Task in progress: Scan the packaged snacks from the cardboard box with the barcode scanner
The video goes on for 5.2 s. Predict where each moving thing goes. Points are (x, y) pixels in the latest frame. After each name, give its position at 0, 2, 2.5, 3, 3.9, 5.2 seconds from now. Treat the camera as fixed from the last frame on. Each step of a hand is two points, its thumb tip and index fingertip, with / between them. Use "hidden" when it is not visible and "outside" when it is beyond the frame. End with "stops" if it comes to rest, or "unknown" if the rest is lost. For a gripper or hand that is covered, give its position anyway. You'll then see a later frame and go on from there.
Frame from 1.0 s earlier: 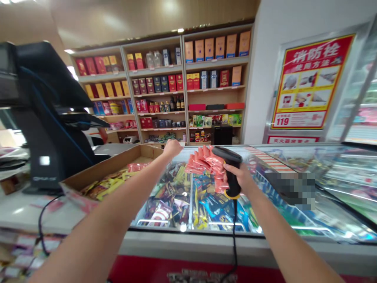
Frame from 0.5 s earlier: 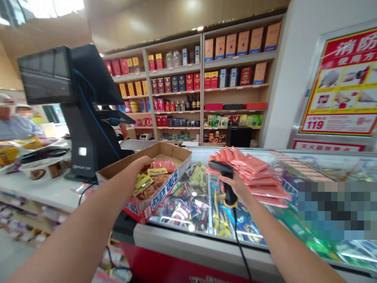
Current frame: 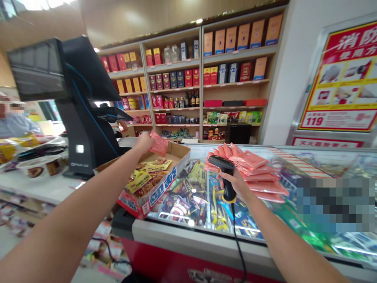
black barcode scanner: (226, 171) (265, 156) (275, 166) (239, 174) (217, 165) (220, 173)
yellow snack packet: hidden hidden hidden hidden (157, 162) (192, 159)
right hand: (219, 173)/(219, 175) (254, 154)/(254, 162) (263, 165)/(263, 173) (229, 173)/(231, 179) (209, 166)/(211, 171) (214, 178)/(219, 181)

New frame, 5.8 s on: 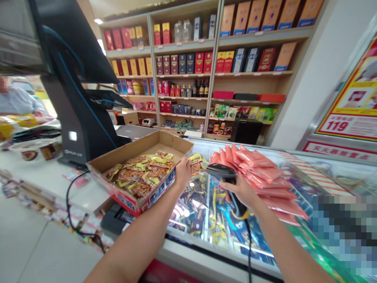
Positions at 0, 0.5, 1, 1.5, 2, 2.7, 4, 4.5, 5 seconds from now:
black barcode scanner: (227, 179) (233, 173) (232, 174) (231, 172) (233, 175) (232, 177) (233, 172) (233, 172) (230, 177)
yellow snack packet: (195, 164) (206, 175) (206, 175) (206, 175) (206, 175) (206, 175) hidden hidden hidden
yellow snack packet: hidden hidden hidden (183, 143) (201, 159) (200, 159) (203, 174) (203, 174) hidden
yellow snack packet: hidden hidden hidden hidden hidden hidden hidden (189, 148) (197, 161)
left hand: (189, 161)/(191, 164) (195, 167)/(196, 161) unknown
right hand: (219, 183)/(223, 187) (223, 173)/(226, 181) (221, 173)/(224, 182) (221, 173)/(223, 181) (223, 176)/(226, 180) (223, 179)/(226, 183) (223, 173)/(226, 183) (223, 173)/(226, 180) (220, 181)/(224, 185)

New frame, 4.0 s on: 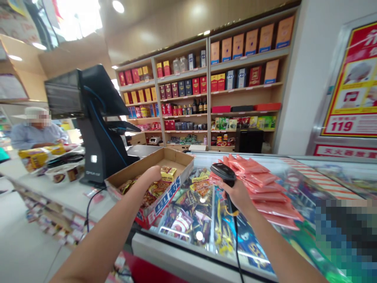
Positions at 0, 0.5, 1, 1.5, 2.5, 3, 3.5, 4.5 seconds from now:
black barcode scanner: (227, 180) (227, 179) (224, 185) (222, 187) (224, 181) (221, 182) (220, 181) (222, 187)
yellow snack packet: hidden (186, 161) (197, 173) (195, 173) (199, 182) (199, 182) (199, 182) hidden
right hand: (218, 181)/(222, 190) (218, 181)/(222, 188) (216, 189)/(220, 192) (215, 192)/(221, 195) (216, 185)/(219, 190) (215, 187)/(216, 189) (214, 187)/(216, 188) (214, 190)/(219, 195)

